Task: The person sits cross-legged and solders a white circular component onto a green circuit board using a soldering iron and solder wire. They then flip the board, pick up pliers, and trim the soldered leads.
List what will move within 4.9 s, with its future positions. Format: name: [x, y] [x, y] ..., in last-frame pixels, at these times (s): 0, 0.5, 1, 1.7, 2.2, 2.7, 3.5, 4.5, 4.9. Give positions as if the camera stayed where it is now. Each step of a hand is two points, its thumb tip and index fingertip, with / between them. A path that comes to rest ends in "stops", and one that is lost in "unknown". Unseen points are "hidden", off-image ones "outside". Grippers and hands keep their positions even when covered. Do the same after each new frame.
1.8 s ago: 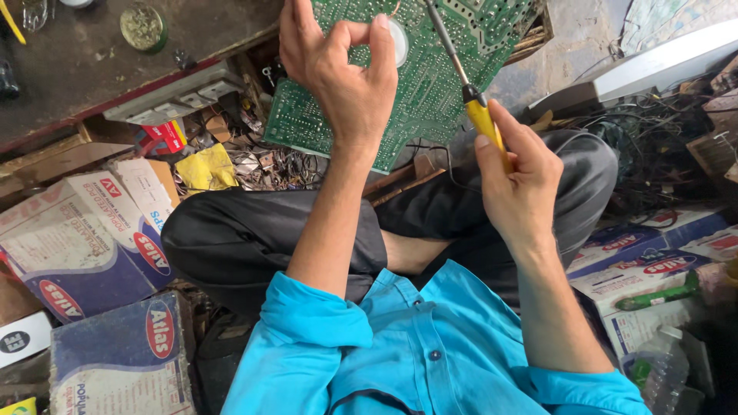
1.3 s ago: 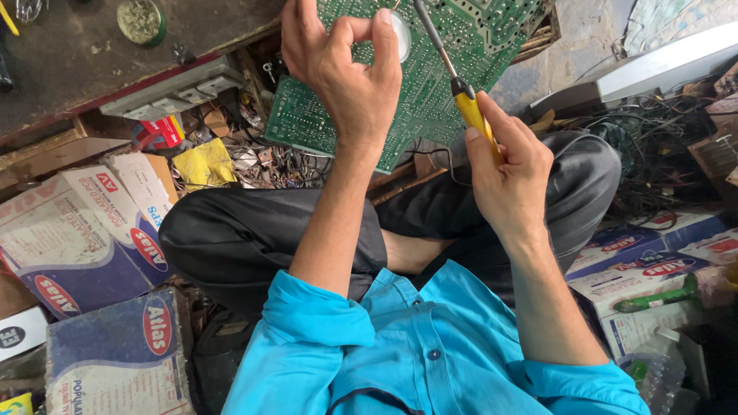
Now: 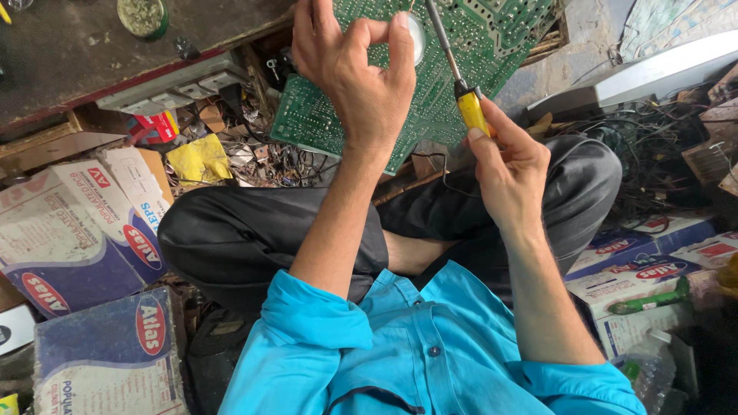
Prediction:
yellow-handled soldering iron: [465, 92] [466, 93] [468, 92] [473, 88] [490, 80] [517, 57] [523, 48] [492, 139] [522, 110]
small white spool of copper wick: [409, 39] [412, 42] [410, 40] [414, 37] [417, 37] [422, 37] [423, 38] [188, 216] outside
left hand: [404, 20]/[388, 45] [408, 22]/[392, 47] [407, 22]/[393, 45] [411, 19]/[398, 44] [415, 20]/[402, 43] [420, 21]/[405, 41] [419, 22]/[405, 43] [146, 193]/[136, 163] [51, 261]/[44, 259]
right hand: [476, 134]/[483, 101] [477, 133]/[484, 98] [480, 132]/[488, 99] [485, 128]/[494, 96] [504, 119]/[512, 84] [541, 89]/[542, 52] [550, 77]/[548, 42] [518, 169]/[515, 134] [535, 152]/[546, 115]

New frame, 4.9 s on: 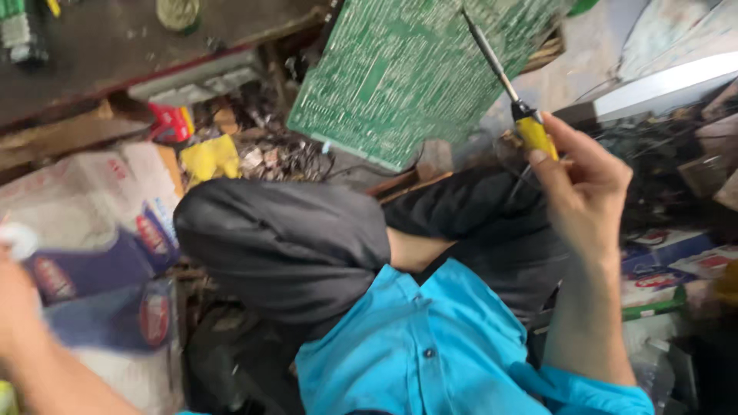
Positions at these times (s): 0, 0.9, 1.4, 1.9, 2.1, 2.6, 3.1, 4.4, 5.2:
yellow-handled soldering iron: [524, 114] [489, 101] [481, 98] [479, 98] [483, 103] [480, 97] [478, 98] [472, 104] [468, 105]
small white spool of copper wick: [16, 241] [418, 45] [417, 47] [418, 47] stops
left hand: [66, 244]/[59, 242] [413, 30]/[398, 52] [414, 32]/[399, 52] [417, 29]/[401, 51] [419, 29]/[405, 52] [418, 32]/[406, 53] stops
right hand: [535, 154]/[546, 120] [500, 137]/[510, 103] [492, 134]/[502, 100] [492, 135]/[501, 101] [496, 139]/[505, 105] [492, 134]/[502, 99] [489, 138]/[497, 102] [481, 140]/[490, 107] [476, 141]/[484, 108]

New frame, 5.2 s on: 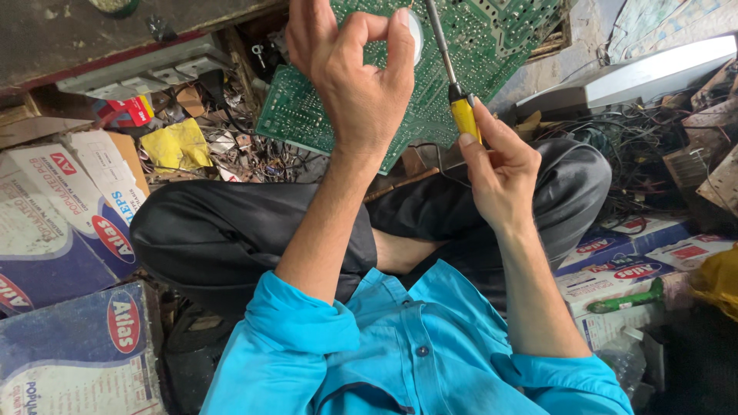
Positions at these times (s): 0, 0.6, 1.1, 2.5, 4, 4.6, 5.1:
yellow-handled soldering iron: [458, 97] [494, 140] [538, 111] [454, 96] [452, 98] [460, 99] [464, 98]
small white spool of copper wick: [408, 37] [175, 186] [47, 173] [397, 33] [401, 33] [406, 35] [408, 32]
left hand: [404, 20]/[389, 46] [157, 160]/[154, 153] [75, 142]/[61, 149] [389, 9]/[372, 39] [395, 12]/[376, 39] [398, 12]/[385, 37] [403, 12]/[387, 34]
right hand: [466, 136]/[475, 100] [507, 183]/[517, 144] [536, 157]/[556, 121] [463, 137]/[473, 101] [463, 141]/[469, 106] [470, 140]/[480, 105] [473, 140]/[484, 105]

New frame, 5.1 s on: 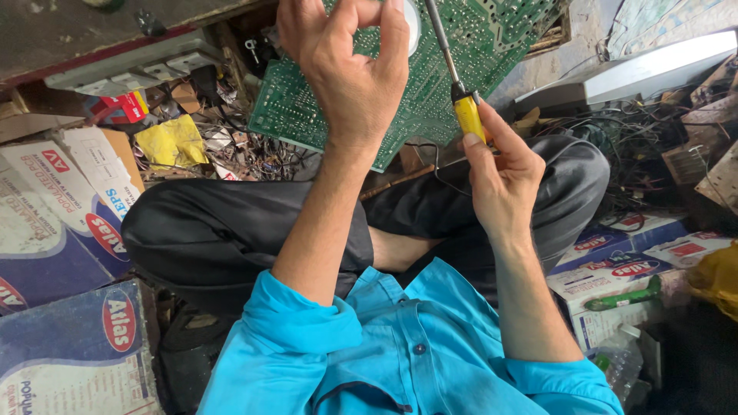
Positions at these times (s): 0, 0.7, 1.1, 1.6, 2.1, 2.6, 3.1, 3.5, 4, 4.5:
yellow-handled soldering iron: [461, 95] [464, 90] [459, 90] [476, 79] [476, 78] [505, 54] [507, 117] [544, 106] [589, 103] [585, 114]
small white spool of copper wick: [405, 27] [409, 23] [408, 24] [407, 24] [408, 23] [404, 22] [258, 100] [184, 52] [118, 9] hidden
left hand: [400, 6]/[383, 29] outside/[389, 31] [406, 3]/[387, 30] [403, 3]/[385, 28] [404, 4]/[382, 30] [394, 2]/[371, 28] [208, 94]/[201, 91] [4, 227]/[2, 231] outside/[107, 13] outside
right hand: [471, 137]/[482, 102] [473, 132]/[484, 98] [469, 134]/[474, 100] [490, 122]/[499, 86] [489, 121]/[497, 86] [531, 93]/[533, 53] [532, 162]/[537, 118] [557, 154]/[575, 111] [593, 151]/[611, 111] [588, 162]/[610, 122]

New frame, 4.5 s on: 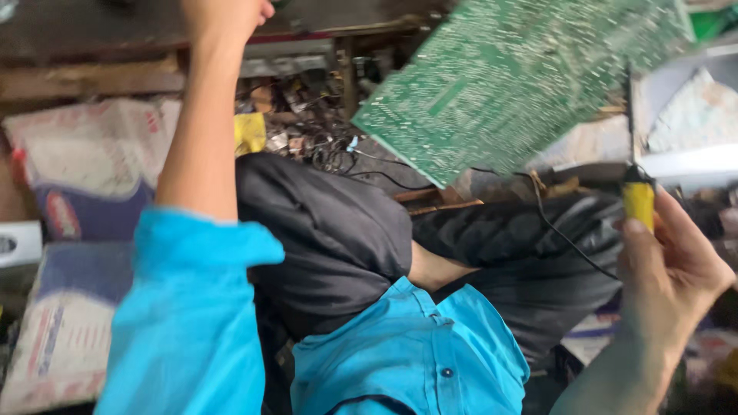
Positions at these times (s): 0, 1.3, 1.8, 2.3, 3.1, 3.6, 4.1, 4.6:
yellow-handled soldering iron: [637, 179] [515, 143] [511, 141] [503, 143] stops
left hand: outside/[273, 3] [472, 60]/[448, 76] [474, 60]/[452, 78] [479, 63]/[457, 79] [481, 62]/[461, 76] stops
right hand: [633, 221]/[659, 190] [516, 179]/[533, 150] [511, 178]/[528, 148] [505, 184]/[513, 156] [510, 179]/[527, 151] [501, 179]/[515, 152] stops

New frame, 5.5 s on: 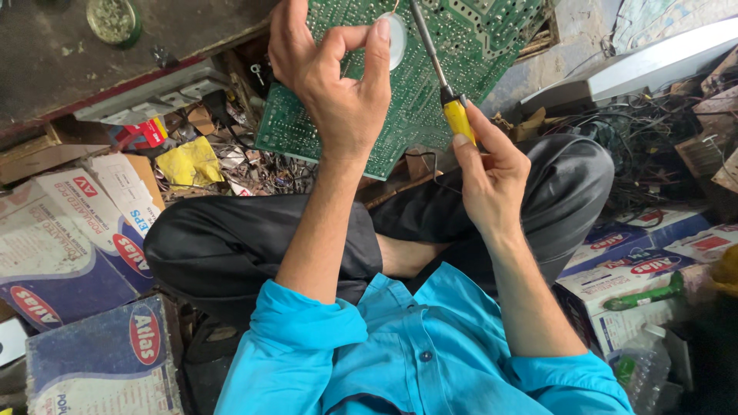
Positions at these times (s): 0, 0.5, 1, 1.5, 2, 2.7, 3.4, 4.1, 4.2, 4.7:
yellow-handled soldering iron: [450, 98] [452, 96] [475, 78] [493, 105] [512, 126] [482, 122] [449, 107] [431, 111] [431, 112] [423, 122]
small white spool of copper wick: [391, 40] [392, 37] [395, 40] [377, 44] [377, 45] [377, 48] [374, 47] [367, 50] [367, 50] [370, 57]
left hand: [387, 28]/[373, 46] [388, 30]/[373, 45] [389, 36]/[374, 51] [355, 48]/[337, 60] [123, 288]/[118, 291] [373, 31]/[347, 43] [371, 32]/[354, 43] [361, 34]/[346, 44] [360, 34]/[344, 43] [365, 43]/[351, 50]
right hand: [460, 138]/[470, 104] [464, 137]/[470, 102] [491, 111]/[493, 77] [518, 143]/[521, 103] [538, 170]/[547, 130] [491, 164]/[505, 128] [462, 143]/[471, 111] [443, 148]/[452, 115] [442, 149]/[450, 116] [431, 157]/[438, 127]

